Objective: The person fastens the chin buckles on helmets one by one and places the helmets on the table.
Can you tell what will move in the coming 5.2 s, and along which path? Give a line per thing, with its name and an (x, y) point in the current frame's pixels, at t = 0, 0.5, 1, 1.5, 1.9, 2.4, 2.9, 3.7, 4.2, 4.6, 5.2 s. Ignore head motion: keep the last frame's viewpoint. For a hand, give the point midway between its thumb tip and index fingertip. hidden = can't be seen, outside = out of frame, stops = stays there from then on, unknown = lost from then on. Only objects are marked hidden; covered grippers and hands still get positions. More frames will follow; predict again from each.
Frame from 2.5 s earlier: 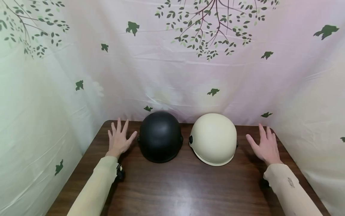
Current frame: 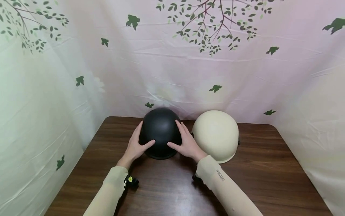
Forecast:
right hand: (174, 132) (174, 134) (172, 133) (171, 135) (171, 136) (172, 138) (174, 138) (176, 138) (178, 139) (177, 139) (174, 137)

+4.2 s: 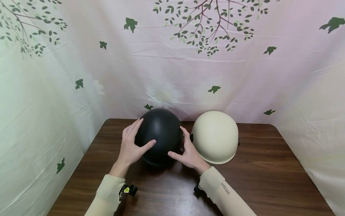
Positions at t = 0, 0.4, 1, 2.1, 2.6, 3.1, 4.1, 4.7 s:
left hand: (150, 131) (150, 130) (152, 131) (149, 129) (150, 129) (155, 128) (147, 131) (140, 138)

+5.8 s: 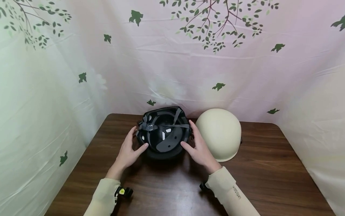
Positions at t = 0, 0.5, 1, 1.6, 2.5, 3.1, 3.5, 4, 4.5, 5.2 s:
left hand: (142, 136) (146, 137) (146, 138) (144, 137) (138, 132) (133, 124) (134, 122) (137, 122) stops
right hand: (188, 131) (191, 134) (191, 136) (190, 137) (192, 136) (193, 134) (192, 133) (191, 125) (172, 114) (157, 113)

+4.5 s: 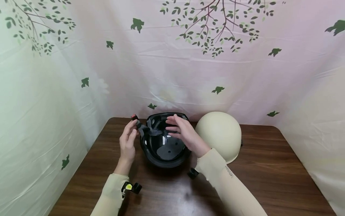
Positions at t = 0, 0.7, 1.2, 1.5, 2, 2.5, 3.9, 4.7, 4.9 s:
left hand: (137, 126) (138, 126) (138, 126) (137, 126) (146, 127) (151, 128) (157, 129) (162, 132) (163, 133)
right hand: (172, 117) (158, 116) (158, 120) (159, 123) (165, 126) (170, 129) (177, 130) (175, 133) (176, 133)

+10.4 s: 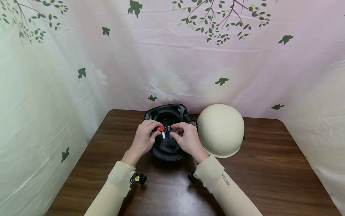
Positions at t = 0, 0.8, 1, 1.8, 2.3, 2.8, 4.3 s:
left hand: (164, 130) (164, 131) (164, 131) (165, 132) (165, 131) (163, 132) (153, 133)
right hand: (173, 131) (171, 132) (170, 133) (169, 134) (169, 134) (175, 133) (193, 129)

